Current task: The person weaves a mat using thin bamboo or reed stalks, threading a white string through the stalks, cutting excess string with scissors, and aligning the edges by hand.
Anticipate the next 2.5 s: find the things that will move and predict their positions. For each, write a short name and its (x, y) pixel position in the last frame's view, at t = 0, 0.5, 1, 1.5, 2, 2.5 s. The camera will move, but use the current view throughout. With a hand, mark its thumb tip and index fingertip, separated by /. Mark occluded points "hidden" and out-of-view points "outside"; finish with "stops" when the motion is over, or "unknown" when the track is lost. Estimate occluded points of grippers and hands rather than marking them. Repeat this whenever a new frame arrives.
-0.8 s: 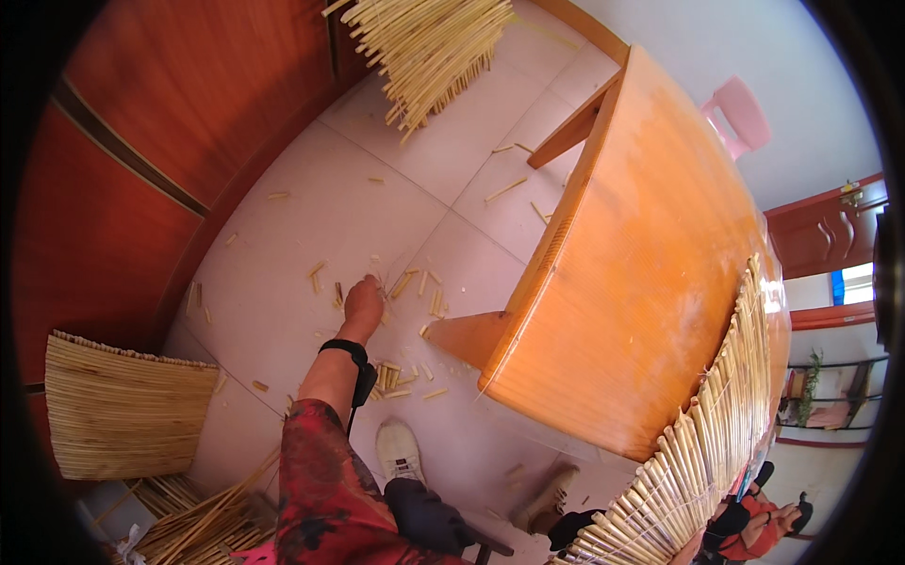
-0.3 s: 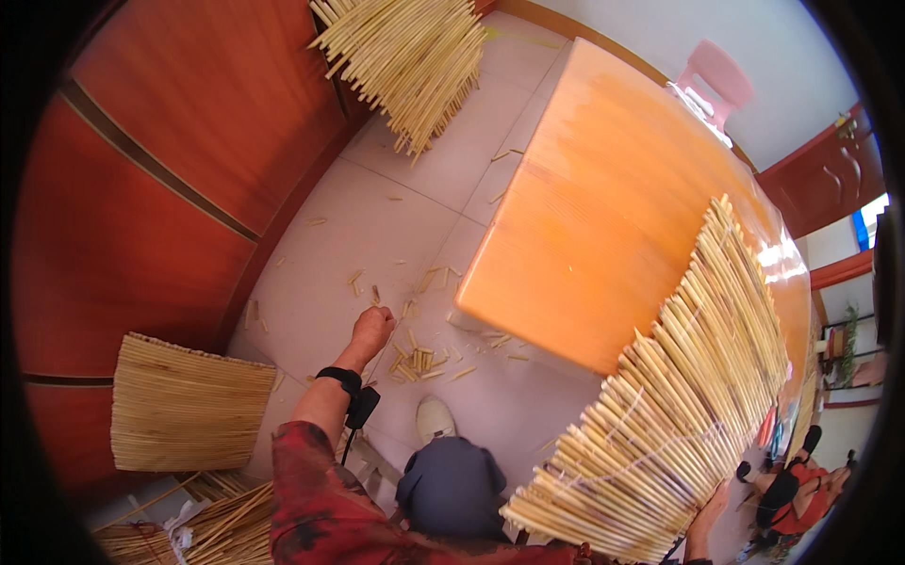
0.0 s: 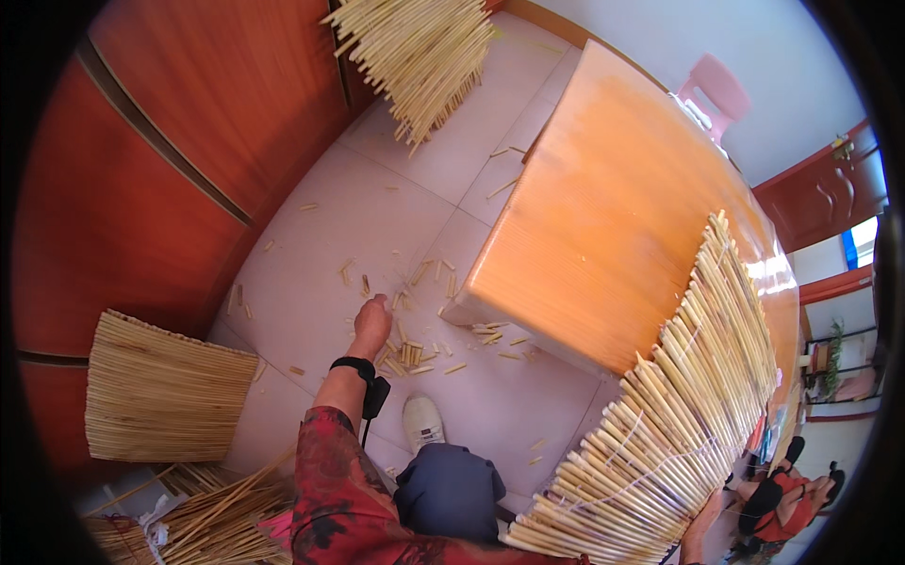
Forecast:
woven reed mat with white string: (676, 427) (698, 431) (614, 391) (610, 395) (643, 457) (638, 453)
left hand: (386, 312)/(386, 302) (397, 302)/(395, 304) (364, 419)/(366, 422) (425, 537)/(428, 534) (468, 528)/(473, 518) (465, 524)/(468, 511)
right hand: (718, 495)/(717, 484) (705, 505)/(712, 493) (692, 474)/(682, 474) (695, 461)/(681, 460) outside (503, 563)/(517, 564)

